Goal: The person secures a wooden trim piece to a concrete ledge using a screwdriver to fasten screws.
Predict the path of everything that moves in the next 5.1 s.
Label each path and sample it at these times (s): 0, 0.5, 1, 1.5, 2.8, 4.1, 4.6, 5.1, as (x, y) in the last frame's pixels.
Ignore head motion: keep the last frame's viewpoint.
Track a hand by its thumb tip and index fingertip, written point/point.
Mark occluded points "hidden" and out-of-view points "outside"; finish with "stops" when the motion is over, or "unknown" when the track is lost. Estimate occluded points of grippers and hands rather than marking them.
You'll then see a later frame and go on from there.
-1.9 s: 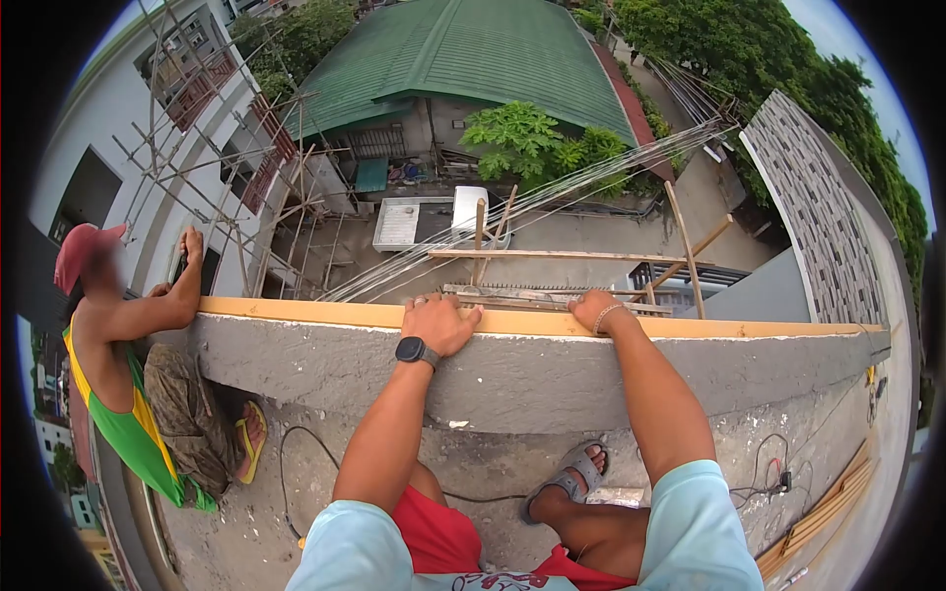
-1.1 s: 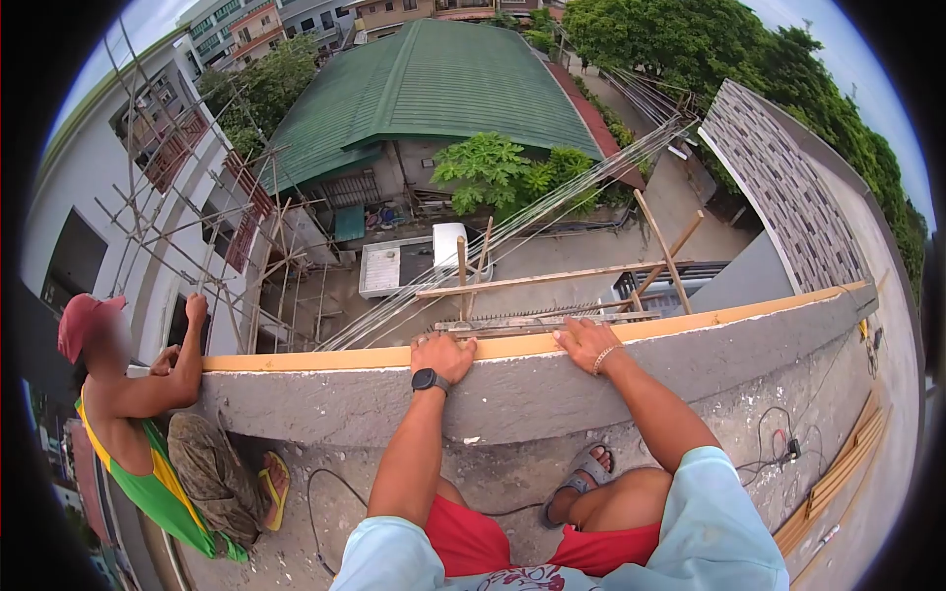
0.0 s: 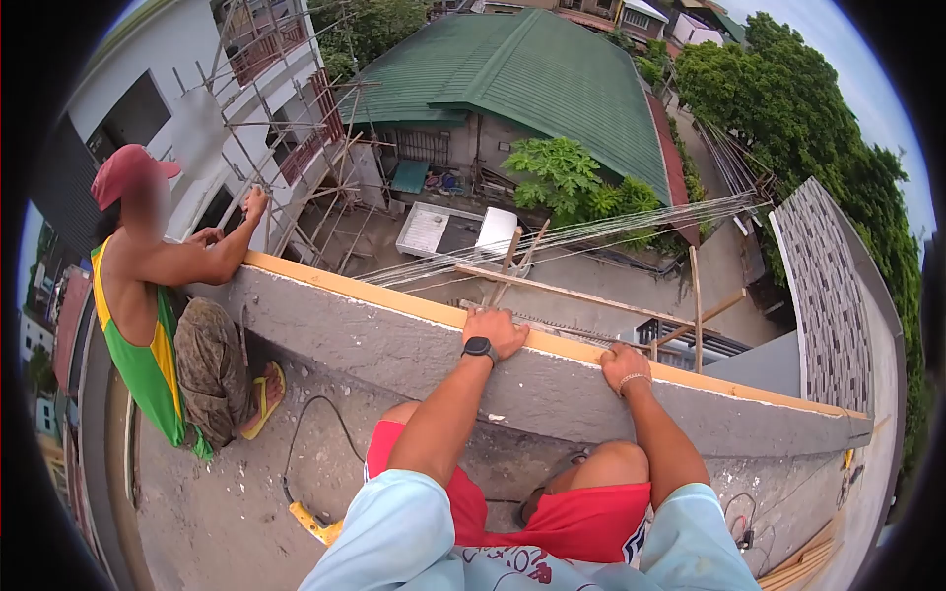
right hand: (609, 352)/(612, 352) (609, 351)/(614, 351) (610, 352)/(615, 352) (609, 352)/(614, 351) (571, 345)/(580, 342) stops

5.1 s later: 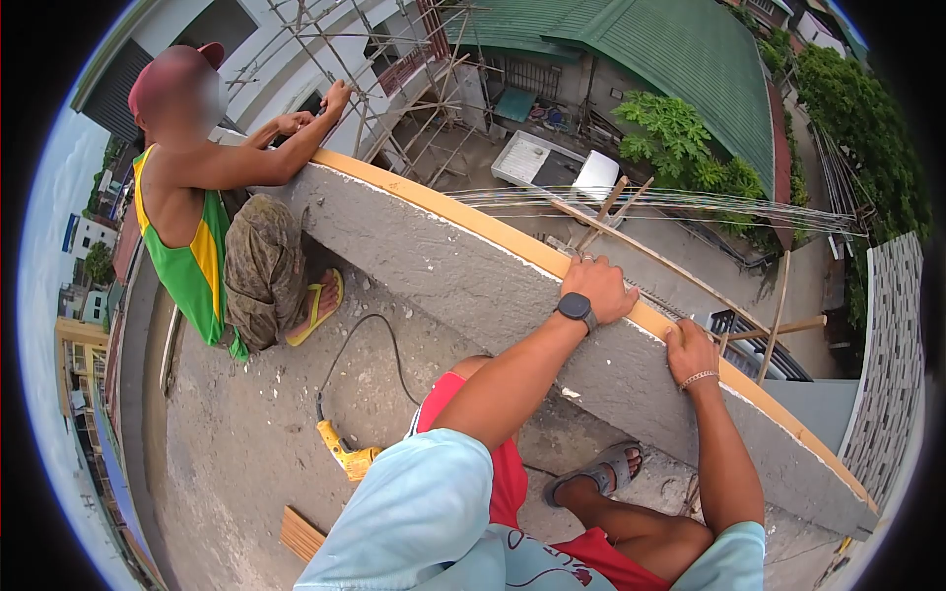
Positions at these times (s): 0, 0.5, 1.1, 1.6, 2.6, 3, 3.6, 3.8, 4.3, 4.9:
left hand: (635, 290)/(610, 281) (634, 290)/(610, 283) (636, 290)/(611, 279) (636, 289)/(611, 280) (635, 289)/(611, 280) (636, 290)/(609, 281) (633, 291)/(610, 281) (631, 286)/(612, 275) (352, 336)/(311, 317) (380, 333)/(386, 335)

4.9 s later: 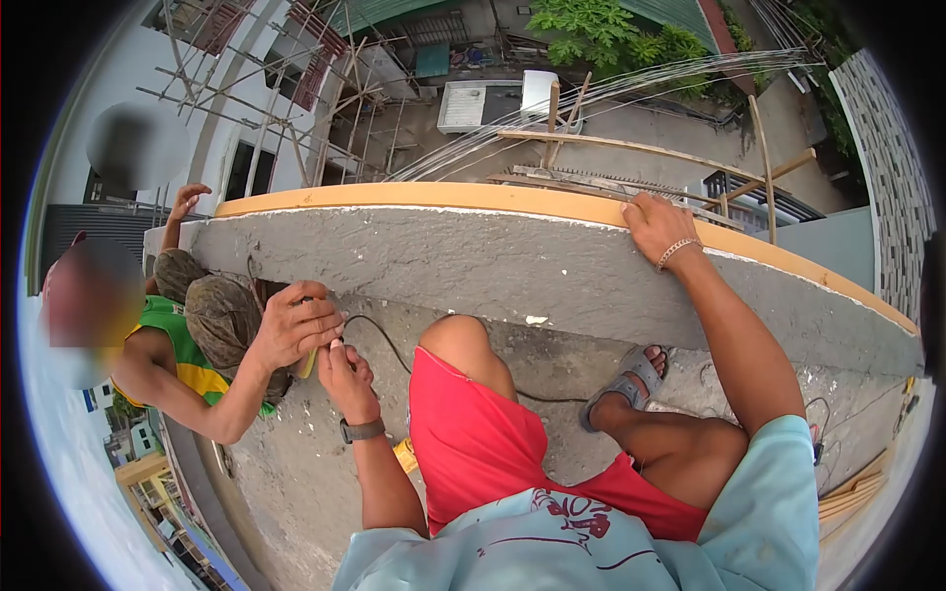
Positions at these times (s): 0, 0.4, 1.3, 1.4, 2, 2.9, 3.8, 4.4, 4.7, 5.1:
black and orange screwdriver: hidden (374, 361) (563, 273) (555, 272) (656, 220) (652, 219) (645, 216) stops
left hand: (332, 338)/(341, 338) (371, 347)/(380, 347) (555, 306)/(543, 272) (551, 305)/(537, 269) (212, 368)/(211, 342) (146, 531)/(126, 495) (146, 548)/(128, 518) (146, 534)/(130, 504) stops
right hand: (627, 203)/(637, 201) (689, 158)/(662, 178) (587, 258)/(555, 225) (564, 282)/(540, 244) (644, 225)/(655, 219) (639, 217)/(639, 204) (638, 217)/(647, 214) stops

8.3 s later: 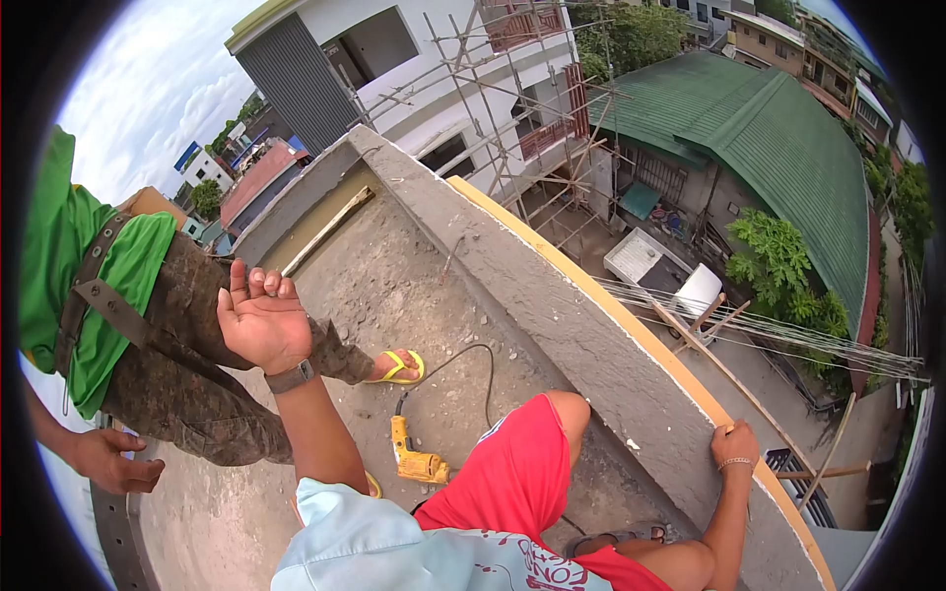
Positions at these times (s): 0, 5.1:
left hand: (220, 290)/(238, 260) (185, 288)/(200, 270)

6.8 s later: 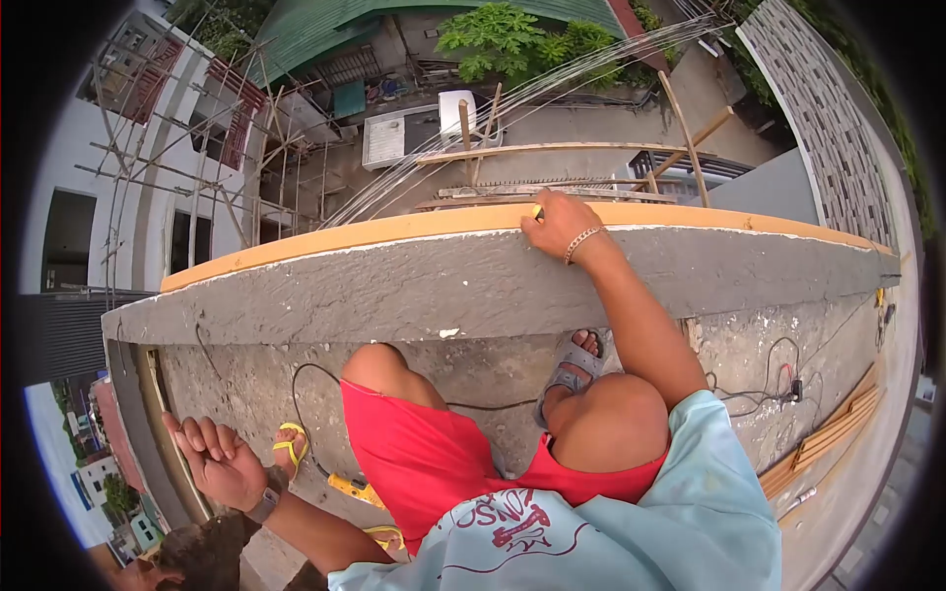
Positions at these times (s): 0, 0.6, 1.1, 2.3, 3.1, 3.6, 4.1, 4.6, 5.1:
black and orange screwdriver: (537, 213) (630, 207) (634, 208) (615, 146) (609, 139) (598, 135) (597, 138) (581, 116) hidden
left hand: (178, 439)/(170, 410) (557, 183)/(559, 183) (562, 208)/(560, 205) (561, 218)/(559, 213) (559, 218)/(560, 213) (560, 220)/(558, 214) (569, 217)/(562, 216) (576, 209)/(569, 207) (547, 192)/(549, 194)
right hand: (529, 217)/(545, 210) (611, 203)/(620, 212) (614, 203)/(621, 213) (642, 113)/(627, 109) (635, 132)/(625, 104) (599, 121)/(606, 99) (592, 113)/(592, 96) (560, 118)/(567, 116) (547, 127)/(543, 110)

